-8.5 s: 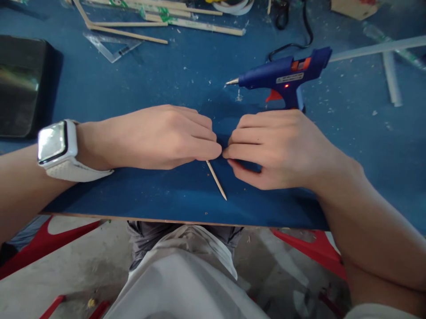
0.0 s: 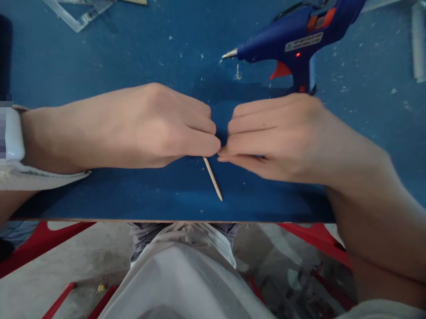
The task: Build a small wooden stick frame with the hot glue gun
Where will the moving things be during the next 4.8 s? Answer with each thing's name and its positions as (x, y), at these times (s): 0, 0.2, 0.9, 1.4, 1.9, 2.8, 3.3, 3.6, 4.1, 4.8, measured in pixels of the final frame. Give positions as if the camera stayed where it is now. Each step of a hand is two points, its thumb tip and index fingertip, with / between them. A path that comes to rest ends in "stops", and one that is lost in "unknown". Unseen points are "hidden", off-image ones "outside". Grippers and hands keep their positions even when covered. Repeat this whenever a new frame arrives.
thin black thread: hidden hidden (218, 152) (216, 149) (208, 144) (206, 141) (205, 145) (206, 149) (206, 147) (212, 145)
right hand: (224, 145)/(239, 160) (224, 146)/(240, 162) (234, 145)/(248, 161) (233, 143)/(244, 157) unknown

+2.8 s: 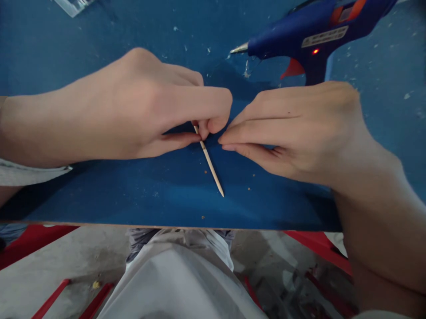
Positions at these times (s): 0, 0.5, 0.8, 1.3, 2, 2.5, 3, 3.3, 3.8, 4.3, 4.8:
pointed wooden stick: (209, 161) (208, 161) (208, 163) (206, 163) (205, 164) (209, 166) (210, 167) (211, 168) (211, 170) (212, 171) (214, 172)
thin black thread: (210, 141) (209, 145) (210, 150) (210, 148) (217, 146) (207, 152) (208, 152) (214, 150) (208, 145) (210, 148) (209, 149)
left hand: (209, 130)/(205, 131) (207, 127)/(203, 132) (205, 128)/(204, 135) (210, 123)/(201, 132) (208, 126)/(202, 136) (208, 128)/(203, 142) (204, 127)/(203, 144) (206, 125)/(206, 146) (201, 127)/(205, 145) (206, 135)/(204, 149) (207, 131)/(193, 154)
right hand: (230, 134)/(221, 142) (228, 136)/(219, 146) (230, 139)/(220, 147) (228, 140)/(220, 151) (240, 142)/(231, 142) (228, 147)/(218, 152) (223, 145)/(218, 152) (232, 143)/(229, 151) (226, 148)/(212, 147) (226, 145)/(218, 149) (222, 140)/(213, 151)

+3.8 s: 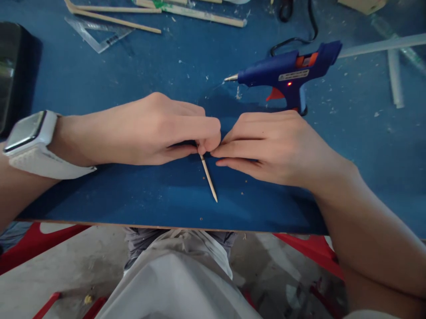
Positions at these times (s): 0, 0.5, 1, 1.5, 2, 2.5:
thin black thread: (206, 155) (208, 157) (207, 158) (219, 154) (213, 156) (210, 157)
left hand: (200, 140)/(204, 155) (204, 148)/(203, 158) (205, 144)/(193, 163) (208, 144)/(196, 161) (205, 143)/(196, 161) (207, 137)/(189, 154)
right hand: (221, 158)/(210, 156) (221, 155)/(215, 158) (217, 151)/(210, 160) (236, 148)/(232, 153) (224, 150)/(229, 162) (224, 150)/(231, 161)

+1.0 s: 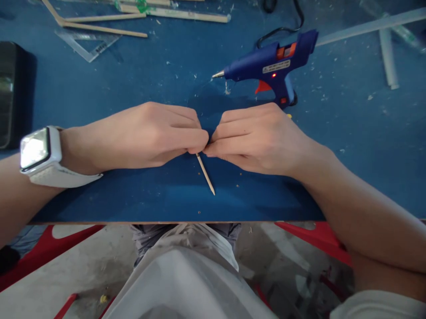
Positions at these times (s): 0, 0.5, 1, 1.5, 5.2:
thin black thread: (201, 154) (211, 150) (206, 152) (204, 153) hidden
left hand: (196, 141)/(188, 159) (198, 141)/(190, 158) (197, 140)/(191, 157) (197, 134)/(184, 152) (193, 130)/(185, 154)
right hand: (210, 147)/(205, 156) (227, 142)/(225, 147) (216, 145)/(223, 156) (215, 145)/(225, 156) (221, 144)/(222, 153)

